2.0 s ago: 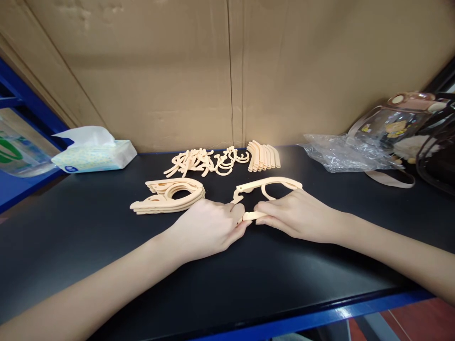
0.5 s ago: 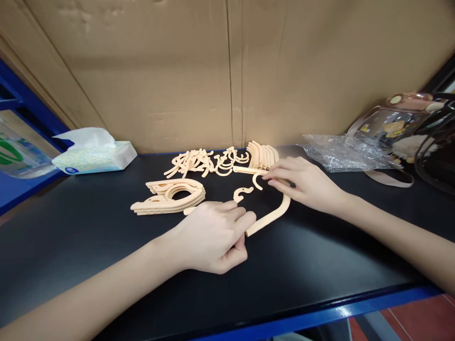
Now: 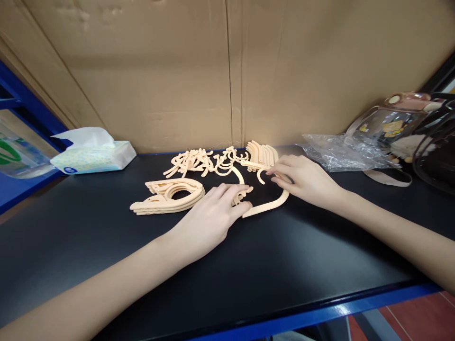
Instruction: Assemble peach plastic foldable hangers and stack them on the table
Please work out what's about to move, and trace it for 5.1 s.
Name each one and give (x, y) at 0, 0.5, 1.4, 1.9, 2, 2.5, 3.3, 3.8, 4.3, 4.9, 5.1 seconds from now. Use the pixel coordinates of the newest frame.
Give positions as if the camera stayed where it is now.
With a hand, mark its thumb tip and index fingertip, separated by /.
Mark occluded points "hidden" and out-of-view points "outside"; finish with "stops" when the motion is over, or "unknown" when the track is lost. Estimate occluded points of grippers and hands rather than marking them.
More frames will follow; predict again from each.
peach foldable hanger: (269, 188) (268, 190) (266, 193) (264, 195) (261, 197) (255, 195) (239, 218) (230, 213) stops
small peach hanger extension piece: (240, 186) (248, 190) (251, 199) (236, 199) (236, 198) (237, 195) (235, 199) (255, 190) (287, 197) stops
left hand: (225, 209)/(245, 211) (252, 227)/(246, 223) (247, 228)/(263, 224) (240, 235)/(267, 229) (239, 228)/(266, 223) (235, 202)/(233, 206) (233, 208)/(229, 201) (230, 200)/(233, 198) (232, 201)/(234, 204) (230, 196)/(230, 201) (229, 195)/(230, 200)
right hand: (276, 177)/(270, 177) (274, 180)/(268, 180) (270, 182)/(265, 181) (268, 187)/(263, 185) (269, 188)/(262, 188) (268, 191)/(261, 194) (262, 211)/(249, 198) (264, 194)/(252, 178) (278, 181)/(274, 192) (275, 186)/(281, 187) (277, 189)/(278, 192)

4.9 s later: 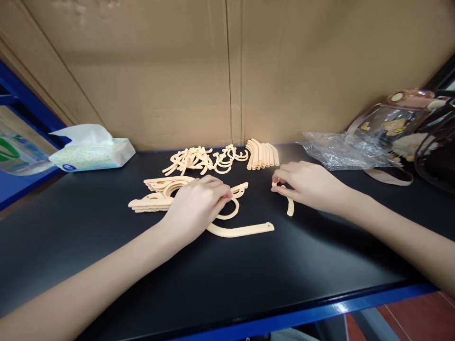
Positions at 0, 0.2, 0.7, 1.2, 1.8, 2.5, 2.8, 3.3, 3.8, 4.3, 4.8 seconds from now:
peach foldable hanger: (227, 213) (227, 213) (230, 212) (232, 207) (232, 206) (232, 204) stops
small peach hanger extension piece: (288, 197) (289, 197) (286, 195) (277, 190) (278, 188) (269, 191) (268, 191) (270, 189) (271, 190) (267, 188) (271, 189)
left hand: (228, 194)/(229, 200) (228, 193)/(228, 198) (257, 236)/(252, 218) (250, 220)/(242, 226) (250, 219)/(239, 225) (250, 214)/(239, 221) (243, 216)/(235, 223) (241, 215)/(235, 224) (241, 216)/(235, 224) (242, 213)/(235, 221) (243, 211)/(237, 219)
right hand: (275, 184)/(280, 186) (276, 187)/(277, 191) (272, 193)/(275, 193) (273, 192)/(278, 193) (267, 189)/(272, 191) (262, 197)/(258, 200) (264, 196)/(248, 187) (268, 188)/(255, 184) (275, 194)/(263, 190) (267, 190)/(260, 194) (260, 201)/(277, 202)

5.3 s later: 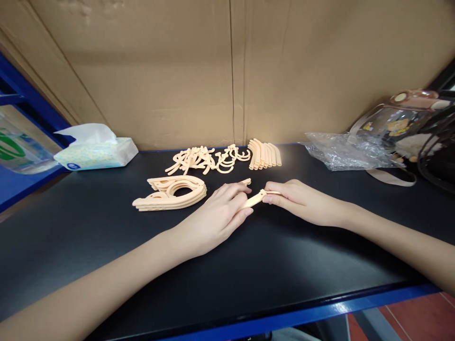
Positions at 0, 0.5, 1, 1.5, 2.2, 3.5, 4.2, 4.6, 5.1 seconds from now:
peach foldable hanger: (237, 199) (238, 200) (238, 202) (239, 202) (240, 202) (241, 204) (242, 206) (246, 208) (250, 210)
small peach hanger extension piece: (273, 192) (272, 196) (270, 198) (270, 198) hidden (278, 204) (280, 203) (286, 197) (274, 195)
left hand: (251, 211)/(253, 210) (251, 210)/(256, 206) (251, 211)/(257, 207) (252, 211)/(258, 208) (252, 212)/(258, 209) (252, 215)/(252, 217) (251, 217)/(248, 220) (252, 216)/(252, 213) (245, 208)/(252, 198)
right hand: (262, 197)/(279, 206) (263, 198)/(278, 207) (264, 204)/(275, 204) (267, 204)/(277, 200) (266, 204)/(276, 200) (265, 208)/(281, 211) (264, 215)/(270, 209) (281, 214)/(280, 211) (288, 204)/(286, 215)

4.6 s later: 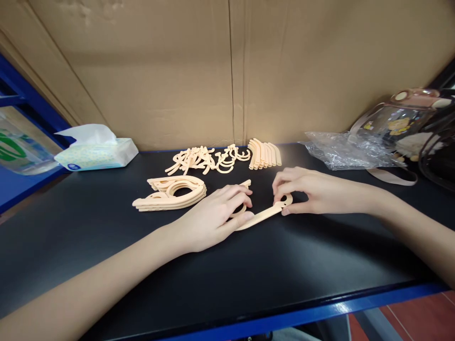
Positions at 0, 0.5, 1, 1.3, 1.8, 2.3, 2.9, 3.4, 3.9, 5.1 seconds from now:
peach foldable hanger: (245, 208) (249, 210) (250, 209) (249, 207) (254, 208) (260, 221) (261, 216) (251, 194) (249, 194) (172, 185)
small peach hanger extension piece: (286, 197) (274, 195) (268, 204) (269, 215) (268, 214) (268, 219) (261, 203) (250, 179) (247, 181) hidden
left hand: (251, 215)/(252, 213) (245, 208)/(252, 197) (246, 203)/(249, 193) (244, 201)/(247, 189) (238, 205)/(255, 186) (238, 219)/(268, 194) (255, 235)/(258, 189) (251, 214)/(248, 174) (253, 219)/(248, 180) (168, 195)/(173, 167)
right hand: (281, 214)/(280, 211) (288, 204)/(285, 215) (279, 229)/(269, 208) (284, 224)/(275, 223) (283, 208)/(274, 212) (275, 202)/(268, 205) (269, 197)/(270, 197) (273, 189)/(286, 197) (272, 190)/(282, 199) (268, 213)/(255, 187)

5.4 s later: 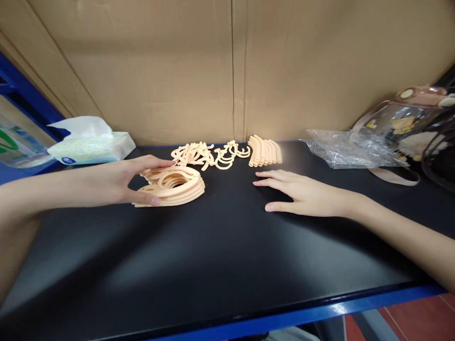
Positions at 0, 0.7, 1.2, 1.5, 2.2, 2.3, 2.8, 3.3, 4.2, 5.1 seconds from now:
pair of curved peach hanger arms: (277, 152) (277, 152) (277, 152) (277, 152) (277, 152) (277, 152) (277, 152) (277, 152) (290, 155) (260, 194)
left hand: (165, 192)/(174, 164) (171, 191)/(177, 167) (173, 191)/(179, 170) (170, 193)/(178, 166) (167, 196)/(175, 165) (168, 197)/(176, 166) (207, 183)/(207, 144) (249, 202)/(247, 182) (247, 205)/(247, 184) (251, 199)/(250, 186)

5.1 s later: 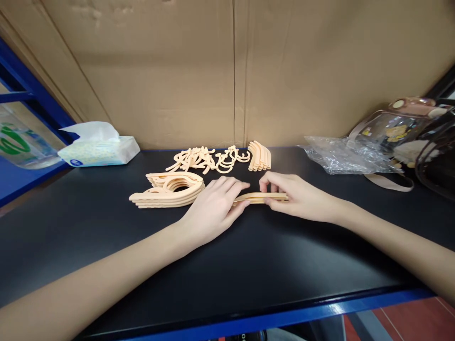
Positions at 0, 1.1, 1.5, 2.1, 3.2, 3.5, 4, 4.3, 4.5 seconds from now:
pair of curved peach hanger arms: (259, 197) (259, 214) stops
small peach hanger hook: (244, 158) (244, 158) (244, 158) (244, 158) (238, 152) (260, 187) stops
left hand: (250, 202)/(250, 189) (243, 220)/(246, 213) (253, 224)/(255, 203) (254, 227)/(258, 202) stops
right hand: (271, 201)/(267, 198) (266, 221)/(268, 213) (265, 223)/(266, 214) (259, 176)/(259, 175) (244, 158)/(244, 161) (267, 194)/(270, 199) (266, 195)/(274, 199) stops

